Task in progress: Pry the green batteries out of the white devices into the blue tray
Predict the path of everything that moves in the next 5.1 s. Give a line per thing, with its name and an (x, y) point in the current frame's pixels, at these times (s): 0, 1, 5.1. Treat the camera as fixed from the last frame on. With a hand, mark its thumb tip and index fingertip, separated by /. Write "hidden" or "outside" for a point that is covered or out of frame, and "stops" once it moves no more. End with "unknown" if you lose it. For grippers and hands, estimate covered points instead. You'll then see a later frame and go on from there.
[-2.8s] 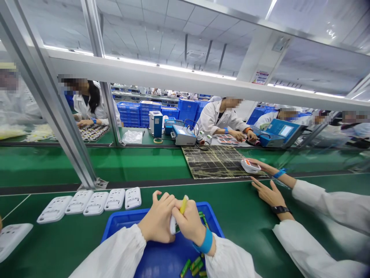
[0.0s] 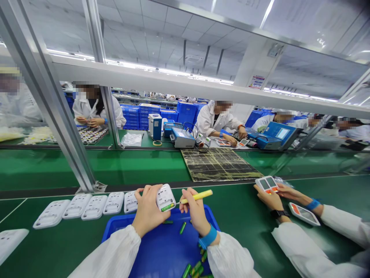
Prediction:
white device: (165, 198) (147, 200) (136, 198)
green battery: (168, 207) (178, 242) (178, 242)
left hand: (165, 209)/(165, 188) (144, 209)/(148, 193) (163, 199)/(165, 197)
right hand: (183, 189)/(185, 201) (179, 195)/(185, 205) (193, 199)/(198, 193)

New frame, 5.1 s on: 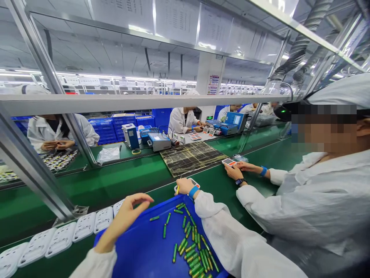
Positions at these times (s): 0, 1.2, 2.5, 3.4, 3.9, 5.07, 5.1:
yellow pry tool: (177, 190) (180, 194) (177, 205) (172, 201) (181, 191) (169, 184) (166, 184)
white device: (193, 185) (149, 209) (148, 211) (141, 198) (134, 205) (125, 203) (125, 203)
white device: hidden (185, 185) (185, 185) (185, 185) (185, 185) (157, 187) (151, 191)
left hand: (144, 201)/(146, 199) (155, 225)/(152, 204) (152, 227)/(151, 207) (147, 208)/(140, 191) (135, 215)/(134, 199) (149, 209)/(139, 186) (151, 210)/(139, 186)
right hand: (174, 194)/(177, 188) (170, 188)/(167, 194) (164, 203)/(172, 212) (164, 197)/(173, 202) (169, 188)/(173, 192) (157, 183)/(165, 180) (154, 184)/(162, 181)

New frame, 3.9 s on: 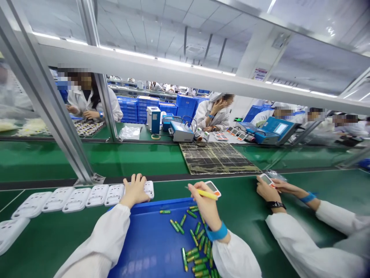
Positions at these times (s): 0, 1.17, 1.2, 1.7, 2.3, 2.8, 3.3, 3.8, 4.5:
yellow pry tool: (204, 193) (191, 181) (189, 180) (192, 189) (182, 197) (173, 208) (185, 193) (194, 202) (195, 193)
white device: (212, 188) (178, 180) (172, 183) (159, 195) (160, 199) (165, 211) (166, 214) (162, 205) (174, 223)
green battery: hidden hidden hidden (161, 204) (162, 209) (165, 217) (169, 226) (164, 215) hidden
left hand: (146, 199)/(147, 182) (164, 200)/(157, 173) (166, 202)/(157, 172) (162, 210)/(158, 185) (163, 212)/(161, 190) (168, 219)/(168, 206) (168, 231)/(167, 206) (165, 220)/(162, 194) (176, 244)/(172, 216)
right hand: (191, 186)/(194, 192) (179, 175)/(187, 175) (176, 176)/(184, 175) (180, 176)/(176, 179) (164, 191)/(168, 202) (166, 203)/(167, 213) (179, 198)/(182, 208) (176, 198)/(186, 211) (183, 188)/(190, 201)

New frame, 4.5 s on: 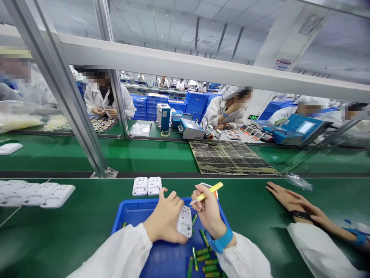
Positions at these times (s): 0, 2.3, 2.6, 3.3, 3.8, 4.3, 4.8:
yellow pry tool: (208, 192) hidden (204, 180) (213, 184) (204, 196) (185, 221) (179, 211)
white device: (184, 221) (117, 188) stops
white device: (209, 189) hidden (183, 189) (180, 194) (180, 194) (181, 197) (183, 197)
green battery: hidden hidden (180, 192) (183, 199) (182, 202) hidden hidden
green battery: hidden hidden (179, 196) (184, 204) (183, 205) (182, 207) (181, 208)
left hand: (187, 241)/(182, 213) (179, 196)/(185, 194) (181, 206)/(179, 175) (180, 209)/(180, 181) (181, 207)/(181, 184) (175, 207)/(184, 193) (174, 209)/(183, 197)

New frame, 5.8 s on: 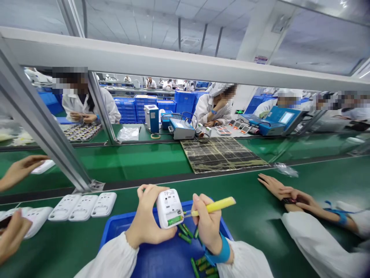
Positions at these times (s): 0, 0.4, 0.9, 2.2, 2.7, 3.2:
yellow pry tool: (213, 207) (219, 215) (199, 200) (193, 196) (187, 202) (186, 202)
white device: (170, 208) (169, 207) (169, 200) (141, 189) (120, 197) (116, 201)
green battery: (174, 220) (176, 217) (171, 213) hidden hidden hidden
left hand: (170, 223)/(170, 194) (173, 219)/(166, 194) (171, 212)/(167, 192) (138, 198)/(142, 179) (108, 208)/(124, 188) (101, 212)/(120, 187)
right hand: (193, 197)/(197, 218) (196, 196)/(196, 217) (188, 191)/(189, 207) (180, 200)/(187, 210) (173, 204)/(183, 214) (172, 203)/(181, 210)

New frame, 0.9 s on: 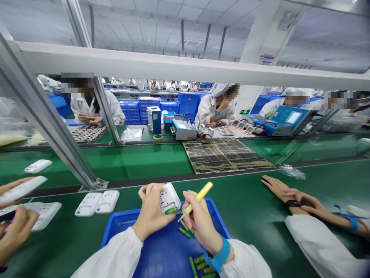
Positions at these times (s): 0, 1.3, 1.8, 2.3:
yellow pry tool: (197, 199) (192, 195) (186, 201) (185, 201)
white device: (169, 198) (142, 188) (122, 195) (119, 198)
left hand: (170, 210)/(167, 191) (140, 197)/(143, 178) (111, 205)/(127, 187) (105, 208)/(123, 185)
right hand: (186, 190)/(187, 206) (178, 198)/(186, 208) (172, 202)/(181, 212) (171, 202)/(180, 209)

